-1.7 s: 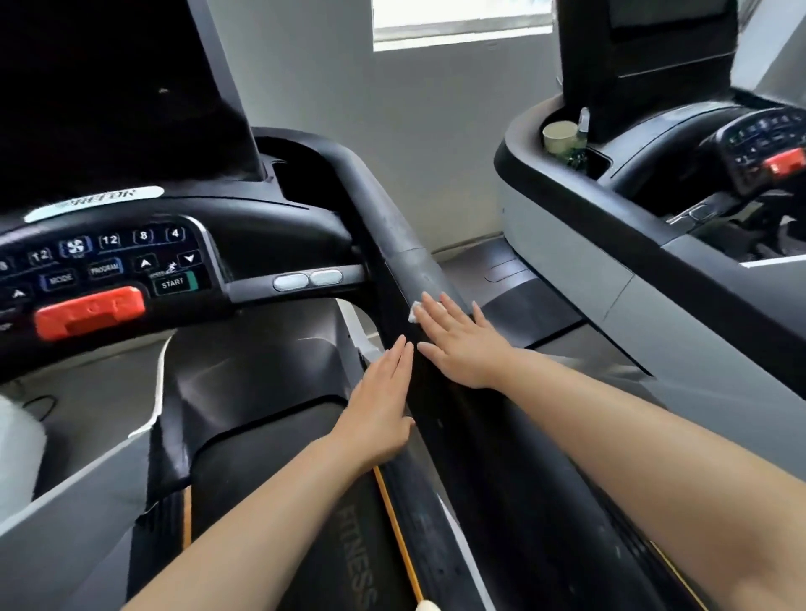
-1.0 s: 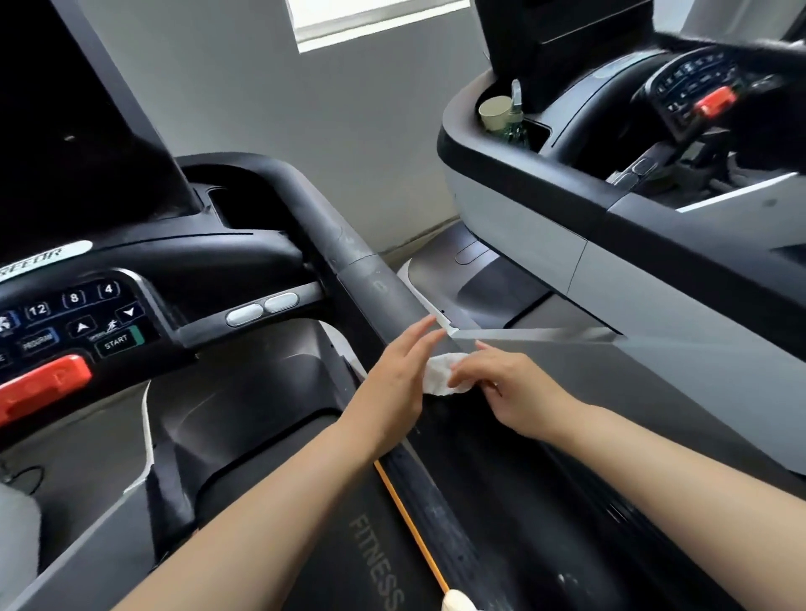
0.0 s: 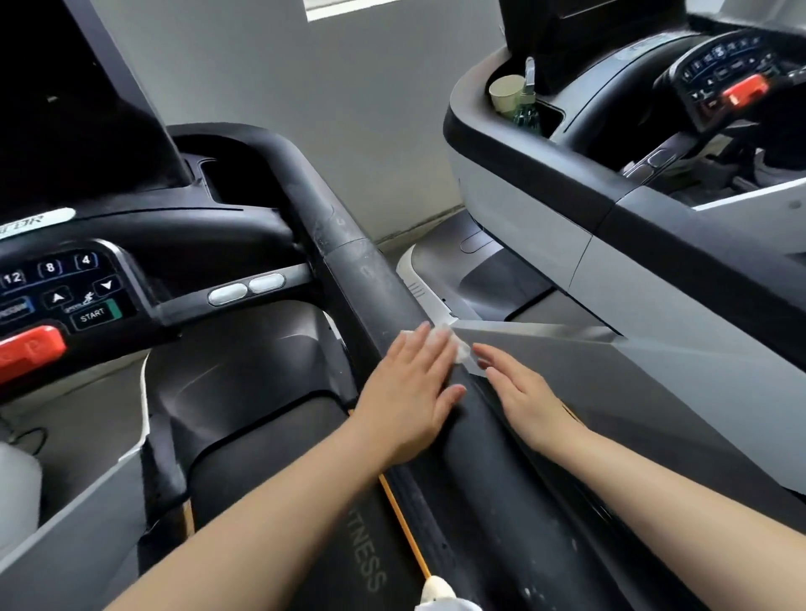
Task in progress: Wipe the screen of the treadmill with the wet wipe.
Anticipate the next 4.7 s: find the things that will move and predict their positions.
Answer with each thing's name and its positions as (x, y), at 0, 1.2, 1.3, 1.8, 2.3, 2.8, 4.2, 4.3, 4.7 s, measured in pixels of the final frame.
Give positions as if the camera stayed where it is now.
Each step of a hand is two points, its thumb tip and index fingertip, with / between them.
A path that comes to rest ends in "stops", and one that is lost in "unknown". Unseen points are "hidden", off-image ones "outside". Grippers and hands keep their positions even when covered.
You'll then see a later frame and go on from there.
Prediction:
white wet wipe: (458, 348) (374, 264) (380, 273) (385, 270) (333, 208) (305, 183) (259, 158) (300, 163) (277, 153)
left hand: (463, 388)/(447, 349) (372, 289)/(366, 257) (384, 300)/(372, 270) (376, 296)/(379, 262) (327, 227)/(329, 204) (309, 204)/(302, 183) (275, 150)/(262, 155) (298, 171)/(289, 166) (296, 166)/(271, 164)
right hand: (486, 369)/(468, 346) (440, 379)/(446, 335) (438, 379)/(443, 334) (410, 360)/(424, 308) (346, 276)/(361, 236) (328, 240)/(343, 211) (327, 233)/(339, 212) stops

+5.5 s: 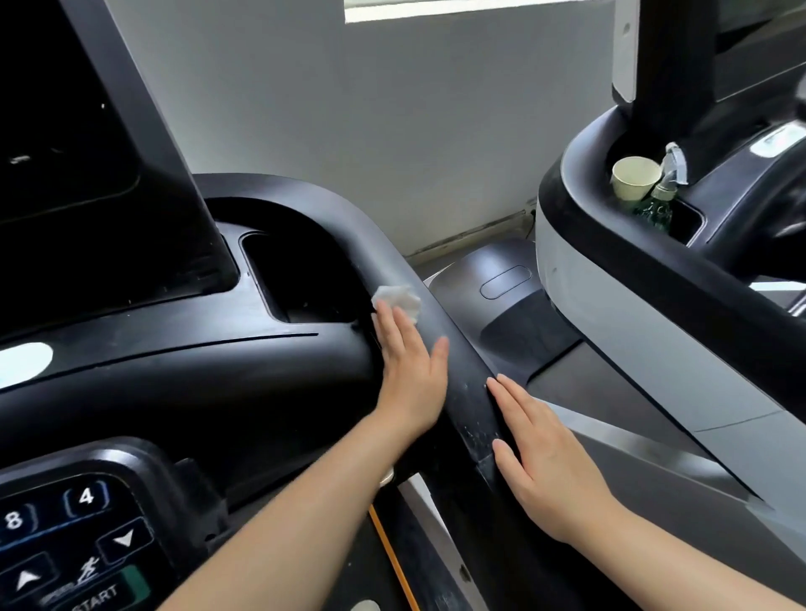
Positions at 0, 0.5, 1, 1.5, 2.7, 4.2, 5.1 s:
white wet wipe: (398, 301) (439, 374) (423, 313) (498, 418) (508, 446) (496, 459) (598, 515)
left hand: (437, 333)/(388, 303) (502, 433)/(433, 375) (436, 354)/(410, 308) (492, 486)/(508, 420) (537, 539)/(459, 436) (556, 569)/(456, 473) outside/(486, 500)
right hand: (499, 443)/(483, 372) (503, 444)/(484, 377) (512, 429)/(495, 368) (516, 476)/(480, 426) (519, 476)/(493, 416) (518, 488)/(471, 441) (586, 552)/(555, 496)

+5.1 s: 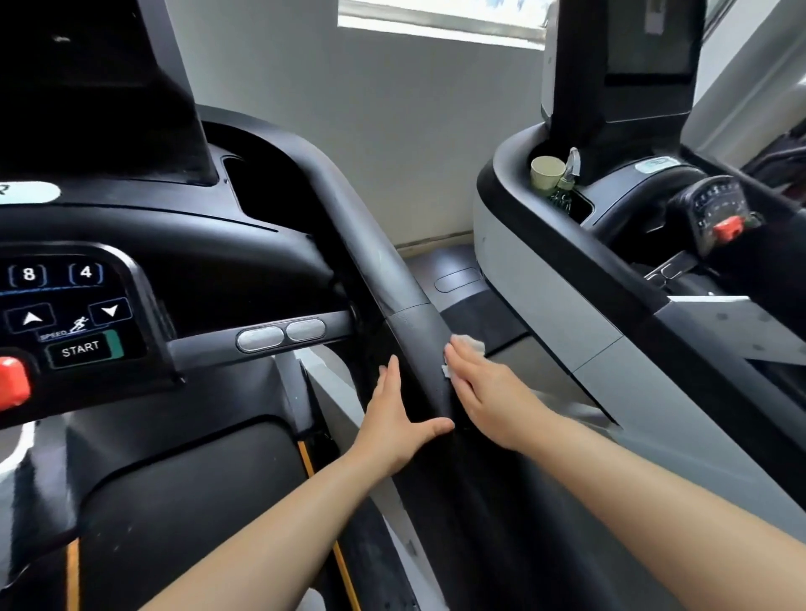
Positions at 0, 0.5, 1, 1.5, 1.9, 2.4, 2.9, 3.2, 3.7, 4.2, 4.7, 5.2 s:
white wet wipe: (465, 349) (455, 348) (447, 344) (458, 370) (449, 395) (365, 310) (358, 274) (326, 232) (336, 247) (305, 193) (263, 160) (312, 195)
left hand: (452, 420)/(392, 349) (453, 421)/(393, 348) (452, 421)/(392, 348) (401, 428)/(395, 355) (368, 410)/(371, 358) (353, 343)/(338, 294) (383, 281)/(352, 266) (347, 230)/(327, 229) (360, 246)/(334, 239) (317, 187)/(309, 190) (293, 149)/(261, 154) (332, 195)/(307, 190)
right hand: (452, 369)/(439, 342) (477, 354)/(444, 312) (461, 352)/(441, 317) (448, 429)/(433, 365) (441, 458)/(431, 412) (375, 314)/(344, 277) (383, 314)/(393, 274) (382, 309)/(392, 275) (388, 306)/(392, 275) (360, 236)/(360, 210) (343, 226)/(341, 206) (346, 227)/(346, 208)

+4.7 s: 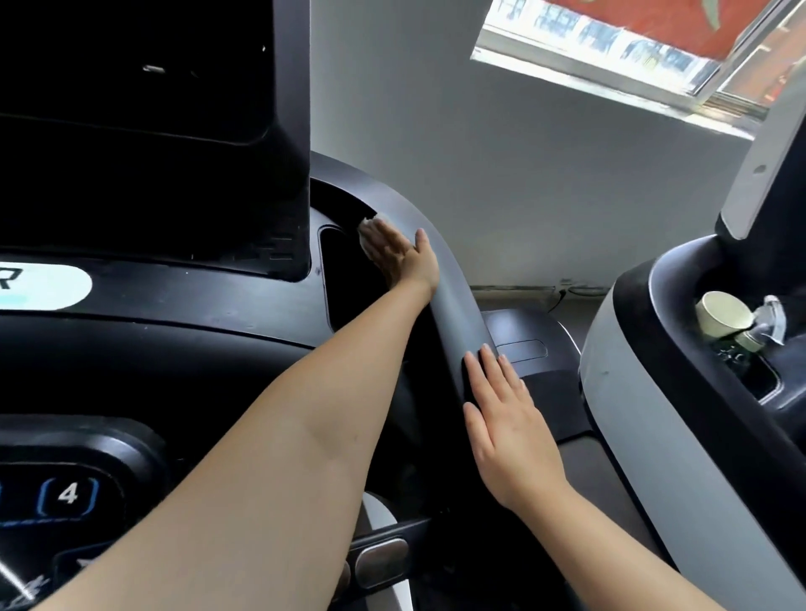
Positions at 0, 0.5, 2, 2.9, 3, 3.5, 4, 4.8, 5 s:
white wet wipe: (370, 233) (422, 298) (404, 265) (477, 553) (469, 508) (477, 568) outside outside outside
left hand: (412, 231)/(369, 224) (451, 310)/(416, 287) (441, 266)/(399, 256) (527, 590)/(475, 522) (518, 541)/(472, 480) (518, 603)/(470, 537) outside/(490, 600) outside outside
right hand: (477, 403)/(466, 342) (480, 405)/(470, 344) (479, 398)/(468, 343) outside outside outside outside outside outside

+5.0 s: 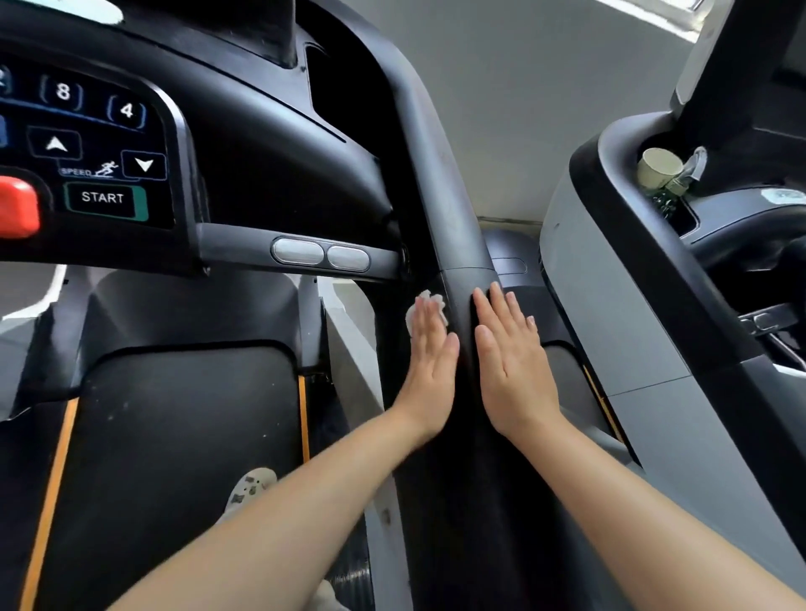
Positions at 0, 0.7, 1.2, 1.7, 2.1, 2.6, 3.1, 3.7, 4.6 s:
white wet wipe: (426, 310) (384, 304) (381, 306) (376, 302) (392, 336) (391, 375) (381, 392) (373, 344) (388, 318)
left hand: (454, 321)/(424, 285) (401, 306)/(385, 289) (388, 312)/(380, 298) (376, 297)/(380, 295) (398, 348)/(393, 321) (397, 354)/(392, 365) (389, 386)/(399, 389) (377, 348)/(375, 340) (422, 331)/(391, 300)
right hand: (487, 329)/(476, 283) (450, 290)/(453, 243) stops

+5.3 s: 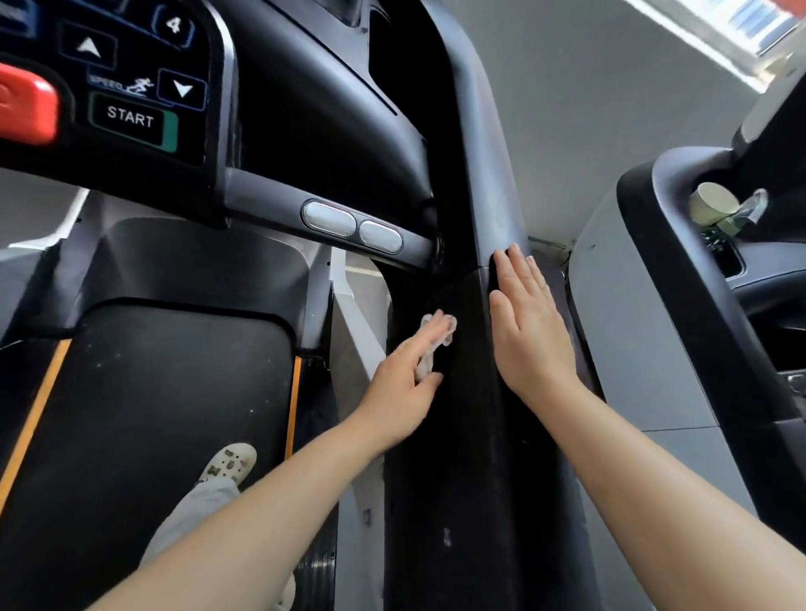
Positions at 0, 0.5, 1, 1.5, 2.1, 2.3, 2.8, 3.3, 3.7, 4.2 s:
white wet wipe: (435, 340) (438, 322) hidden hidden (462, 311) (460, 355) (474, 375) (465, 351) (459, 334) (453, 315)
left hand: (438, 369)/(453, 312) (441, 313)/(446, 311) (481, 327)/(455, 281) (456, 359)/(468, 307) (449, 317)/(465, 301) (461, 396)/(466, 348) (494, 441)/(480, 368) (506, 448)/(489, 370) (500, 378)/(487, 309) (468, 358)/(452, 310)
right hand: (500, 288)/(497, 244) (504, 289)/(499, 243) (499, 284)/(496, 243) (526, 309)/(504, 279) (505, 396)/(506, 328) (509, 395)/(509, 334) (515, 399)/(508, 334) (519, 402)/(507, 335) (524, 395)/(509, 332) (498, 389)/(510, 330)

